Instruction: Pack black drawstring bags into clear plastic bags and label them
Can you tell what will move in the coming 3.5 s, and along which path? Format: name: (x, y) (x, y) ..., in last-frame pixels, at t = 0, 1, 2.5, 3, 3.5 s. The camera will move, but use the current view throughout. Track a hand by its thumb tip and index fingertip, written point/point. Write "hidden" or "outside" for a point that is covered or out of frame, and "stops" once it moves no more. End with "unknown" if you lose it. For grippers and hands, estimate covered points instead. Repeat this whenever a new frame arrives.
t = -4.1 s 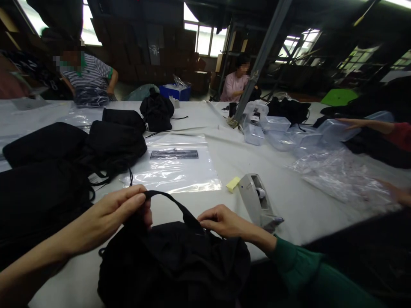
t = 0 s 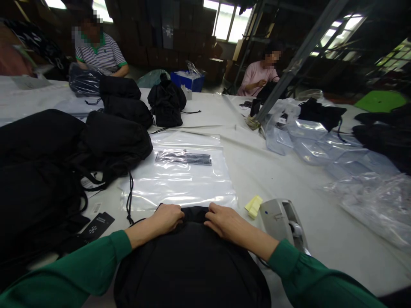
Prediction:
black drawstring bag: (191, 261) (188, 252) (189, 236) stops
left hand: (182, 219)/(180, 223) (185, 228)/(185, 225) (175, 169)/(171, 174) unknown
right hand: (206, 221)/(207, 221) (199, 221)/(203, 227) (196, 178)/(195, 184) (224, 181)/(225, 175) (238, 183)/(239, 186)

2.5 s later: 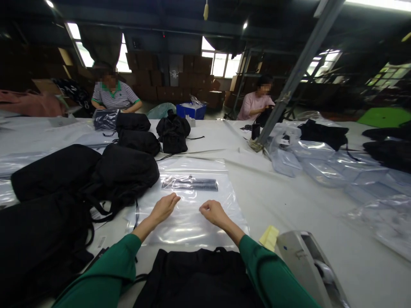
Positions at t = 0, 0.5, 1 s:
right hand: (201, 207)/(201, 214) (230, 211)/(231, 204) (246, 213)/(248, 217)

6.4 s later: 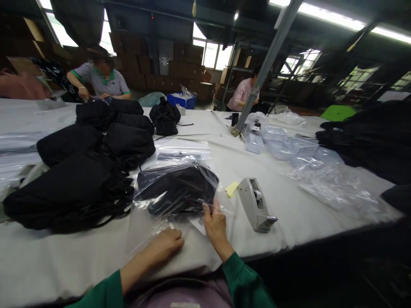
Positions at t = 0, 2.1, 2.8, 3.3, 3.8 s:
black drawstring bag: (177, 189) (185, 185) (181, 190) stops
clear plastic bag: (177, 207) (186, 196) (183, 211) (182, 217) (182, 220)
left hand: (179, 242)/(178, 248) (194, 208)/(203, 197) (163, 219)/(141, 193) (115, 255)/(112, 243) (114, 271)/(98, 292)
right hand: (208, 203)/(209, 199) (206, 205)/(203, 202) (237, 234)/(246, 224) (244, 241)/(244, 239) (245, 248)/(248, 252)

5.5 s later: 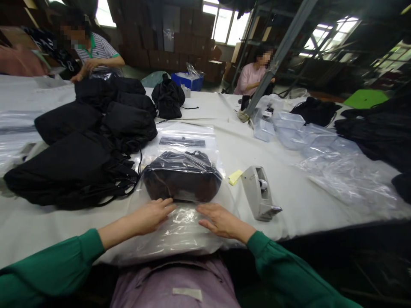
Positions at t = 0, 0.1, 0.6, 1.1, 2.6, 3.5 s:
clear plastic bag: (182, 205) (182, 204) (181, 203) (180, 204) (177, 205) (184, 175)
left hand: (167, 214)/(178, 206) (162, 219)/(173, 209) (143, 250)/(161, 214) (137, 224)/(146, 221) (146, 220)/(159, 212) (142, 192)/(145, 197)
right hand: (201, 221)/(194, 211) (203, 222)/(197, 211) (215, 249)/(203, 220) (221, 219)/(216, 220) unknown

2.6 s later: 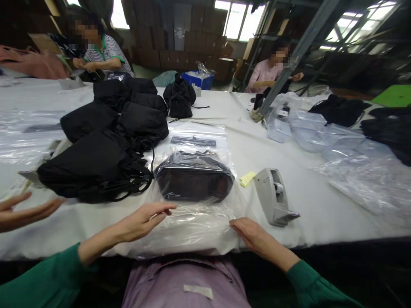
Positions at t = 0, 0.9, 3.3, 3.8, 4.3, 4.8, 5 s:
clear plastic bag: (191, 205) (197, 176) hidden hidden (199, 176) (191, 174) (191, 173)
strip of clear tape: hidden hidden (292, 210) (298, 231) (260, 204) (212, 165) (208, 162)
left hand: (161, 218)/(173, 211) (157, 191)/(159, 195) unknown

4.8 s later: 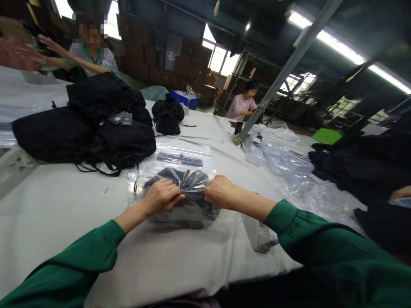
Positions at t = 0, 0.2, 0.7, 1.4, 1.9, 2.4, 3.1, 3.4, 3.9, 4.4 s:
black drawstring bag: (182, 198) (182, 197) (180, 195) (180, 201) (182, 204) (182, 207) (177, 202) (180, 203) (178, 199) (178, 197)
clear plastic bag: (182, 200) (182, 199) (180, 196) (180, 204) (182, 208) (183, 209) (176, 205) (177, 206) (175, 201) (177, 197)
strip of clear tape: hidden hidden hidden hidden (269, 234) (277, 258) (199, 207) (162, 188) (163, 181) (170, 180)
left hand: (182, 196)/(177, 197) (183, 196)/(177, 198) (184, 195)/(178, 197) (157, 196)/(163, 187) (156, 198)/(163, 188) (155, 197)/(163, 189) (159, 191)/(164, 186) (158, 189)/(164, 185) (164, 193)/(161, 189) (164, 203)/(166, 179)
right hand: (207, 198)/(211, 198) (207, 199)/(202, 185) (205, 191)/(204, 182) (270, 204)/(265, 202) (271, 232)/(267, 236) (277, 255)/(273, 263) (201, 219)/(200, 222) (168, 194)/(172, 196) (166, 189)/(169, 186) (176, 190)/(174, 181)

